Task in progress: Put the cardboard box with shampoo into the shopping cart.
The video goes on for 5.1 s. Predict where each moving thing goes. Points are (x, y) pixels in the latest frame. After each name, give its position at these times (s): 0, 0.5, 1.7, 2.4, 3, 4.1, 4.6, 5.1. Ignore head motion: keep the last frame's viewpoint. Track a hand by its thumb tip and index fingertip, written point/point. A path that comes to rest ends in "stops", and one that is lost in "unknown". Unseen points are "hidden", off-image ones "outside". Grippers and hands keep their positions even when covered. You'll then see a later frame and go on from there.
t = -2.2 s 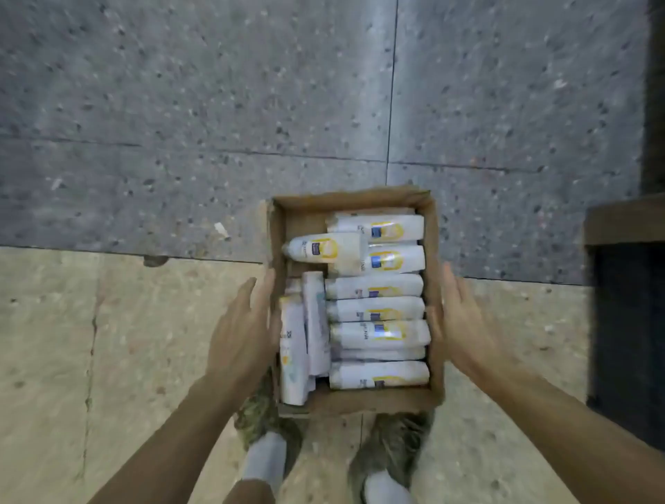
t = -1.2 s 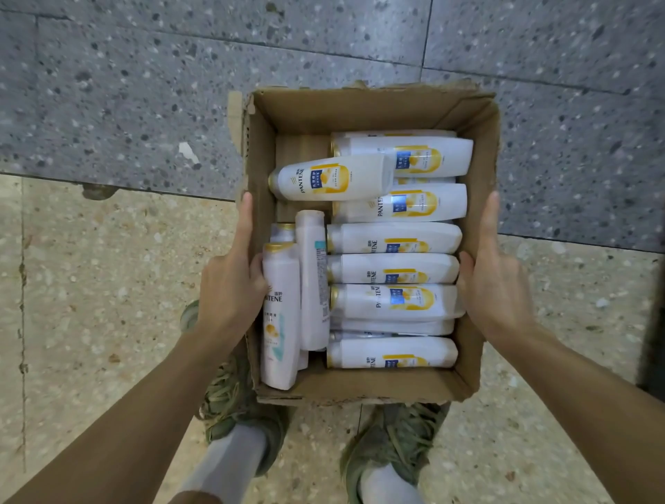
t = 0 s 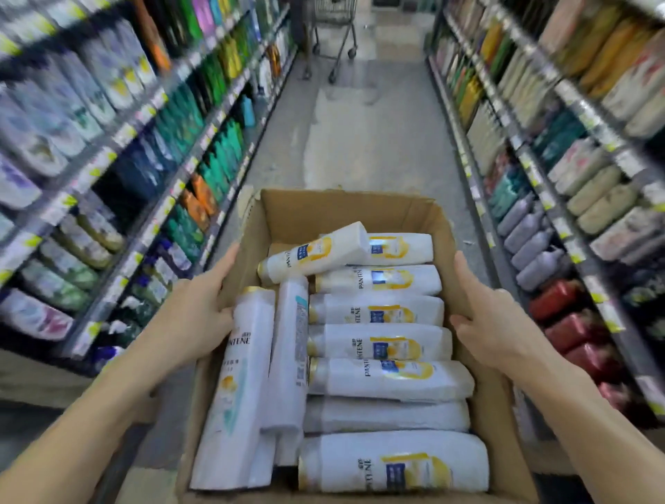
open cardboard box: (353, 358) (377, 124) outside outside outside outside outside (331, 31)
white Pantene shampoo bottle: (395, 462) (434, 120) outside outside outside outside outside outside
white Pantene shampoo bottle: (391, 378) (420, 103) outside outside outside outside outside (331, 2)
white Pantene shampoo bottle: (314, 253) (349, 21) outside outside outside outside outside outside
white Pantene shampoo bottle: (380, 343) (419, 65) outside outside outside outside outside outside
white Pantene shampoo bottle: (376, 310) (411, 53) outside outside outside outside outside outside
white Pantene shampoo bottle: (378, 281) (411, 38) outside outside outside outside outside outside
left hand: (240, 302)/(241, 235) (280, 57)/outside outside outside outside outside outside outside
right hand: (453, 313)/(455, 244) (477, 55)/(470, 7) outside outside outside outside outside (343, 4)/(345, 0)

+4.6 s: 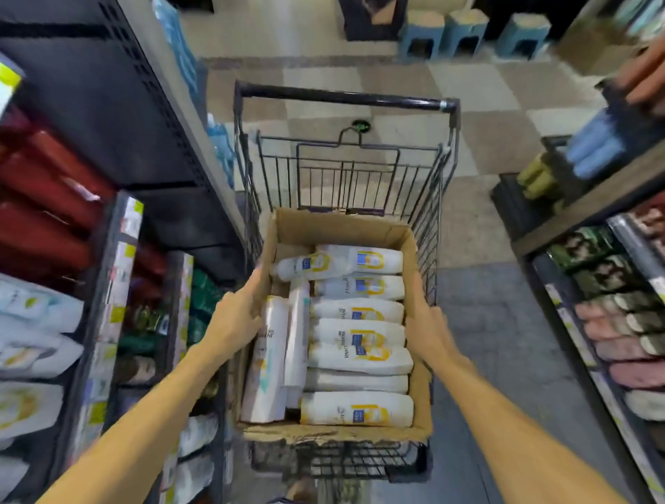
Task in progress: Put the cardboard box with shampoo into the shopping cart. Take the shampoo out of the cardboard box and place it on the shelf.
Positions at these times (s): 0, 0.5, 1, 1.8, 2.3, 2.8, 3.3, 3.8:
open cardboard box: (338, 327) (345, 363) (338, 369) (357, 363) stops
white Pantene shampoo bottle: (357, 409) (355, 394) (347, 386) (359, 408) (372, 406) (378, 404) (375, 388) (341, 428)
white Pantene shampoo bottle: (359, 358) (357, 364) (347, 363) (349, 378) (367, 384) (378, 379) (383, 368) (364, 372)
white Pantene shampoo bottle: (316, 265) (325, 296) (318, 304) (330, 313) (330, 313) (330, 313) (330, 313) hidden
white Pantene shampoo bottle: (357, 334) (353, 337) (343, 337) (358, 348) (358, 348) (358, 348) (358, 348) hidden
white Pantene shampoo bottle: (357, 311) (352, 322) (343, 324) (359, 338) (359, 338) (359, 338) (359, 338) hidden
white Pantene shampoo bottle: (359, 287) (354, 308) (345, 312) (359, 324) (359, 324) (359, 324) (359, 324) hidden
left hand: (251, 313)/(260, 254) (290, 325)/(290, 295) (285, 348)/(284, 309) (350, 398)/(316, 403) (358, 395)/(326, 403) (371, 387)/(344, 406) (373, 374)/(351, 375) (339, 394)/(257, 366)
right hand: (406, 314)/(417, 263) (395, 337)/(395, 306) (368, 331)/(384, 316) (352, 382)/(352, 367) (361, 385)/(360, 374) (372, 386)/(366, 367) (371, 375)/(369, 356) (356, 372)/(348, 333)

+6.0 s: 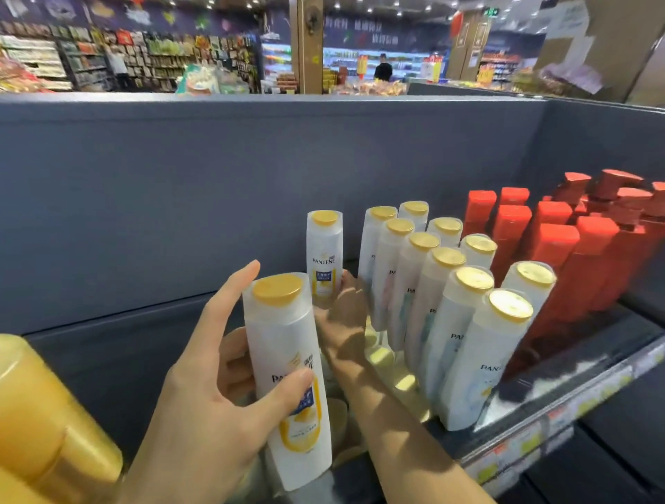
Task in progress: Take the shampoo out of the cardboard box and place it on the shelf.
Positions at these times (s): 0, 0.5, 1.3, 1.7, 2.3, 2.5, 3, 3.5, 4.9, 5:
white Pantene shampoo bottle: (289, 379) (269, 379) (324, 277) (332, 285) (333, 280) (334, 279) (343, 271) (343, 271) hidden hidden
white Pantene shampoo bottle: (324, 258) (330, 258) (344, 258) (344, 258) (344, 258) (344, 258) (344, 258) (344, 258) hidden hidden
left hand: (323, 399)/(261, 266) (309, 393)/(244, 272) (342, 272)/(316, 240) (346, 280)/(324, 250) (345, 302)/(324, 279) (343, 308)/(324, 285) (347, 301)/(331, 274) (350, 313)/(316, 282) outside outside

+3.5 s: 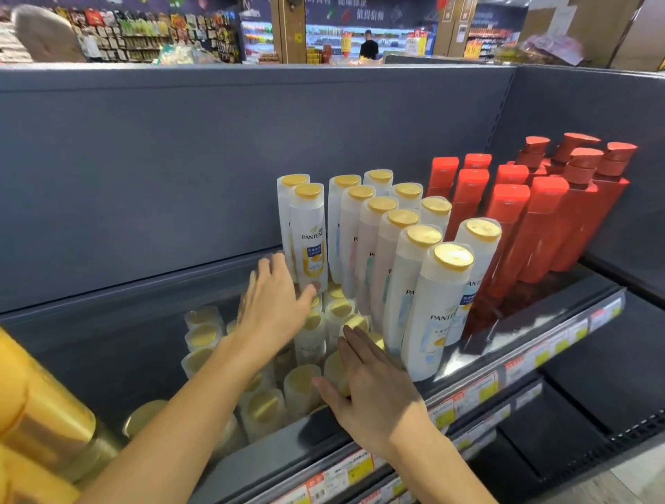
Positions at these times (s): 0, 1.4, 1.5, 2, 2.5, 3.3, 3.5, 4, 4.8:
left hand: (316, 279)/(283, 252) outside outside outside outside outside outside outside outside
right hand: (317, 374)/(336, 325) outside outside outside outside outside outside outside outside

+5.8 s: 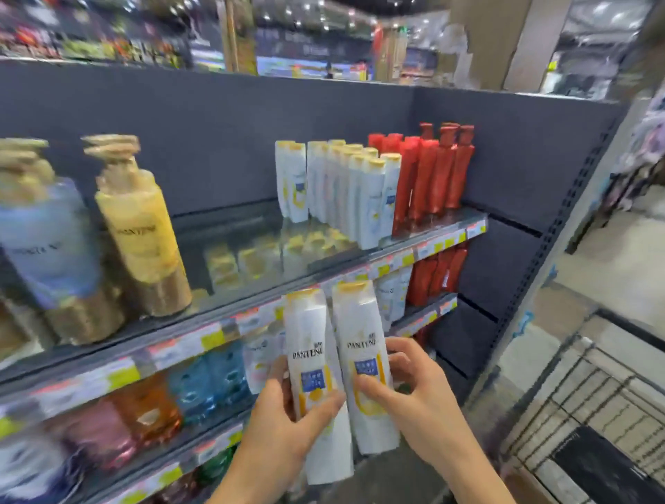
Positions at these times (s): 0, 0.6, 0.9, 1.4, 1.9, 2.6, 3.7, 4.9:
white Pantene shampoo bottle: (365, 366) (313, 215) (307, 196) (305, 192) (306, 189) (304, 188) hidden (302, 183)
white Pantene shampoo bottle: (317, 385) (266, 250) (279, 199) (292, 184) (287, 185) (289, 180) (308, 176) (316, 185)
left hand: (347, 400)/(322, 363) (291, 268)/(267, 240) (300, 218)/(278, 198) (308, 207)/(293, 187) (303, 207)/(287, 186) (305, 206)/(286, 182) (322, 192)/(305, 181) (313, 218)/(305, 197)
right hand: (355, 380)/(365, 355) (305, 227)/(318, 211) (302, 205)/(309, 189) (292, 213)/(309, 201) (295, 214)/(307, 210) (294, 214)/(304, 210) (324, 231)/(324, 229) (318, 247)/(328, 250)

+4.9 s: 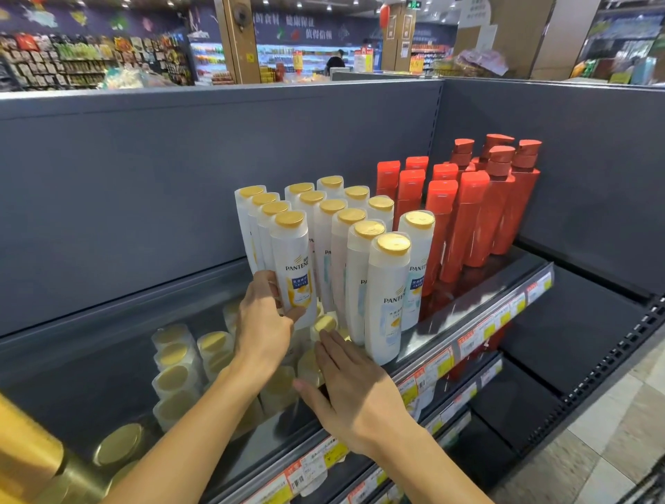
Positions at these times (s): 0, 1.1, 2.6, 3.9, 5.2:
white Pantene shampoo bottle: (294, 270) (289, 294) stops
left hand: (295, 310)/(281, 278) outside/(365, 434) outside outside outside
right hand: (300, 374)/(321, 356) outside/(398, 464) outside outside outside

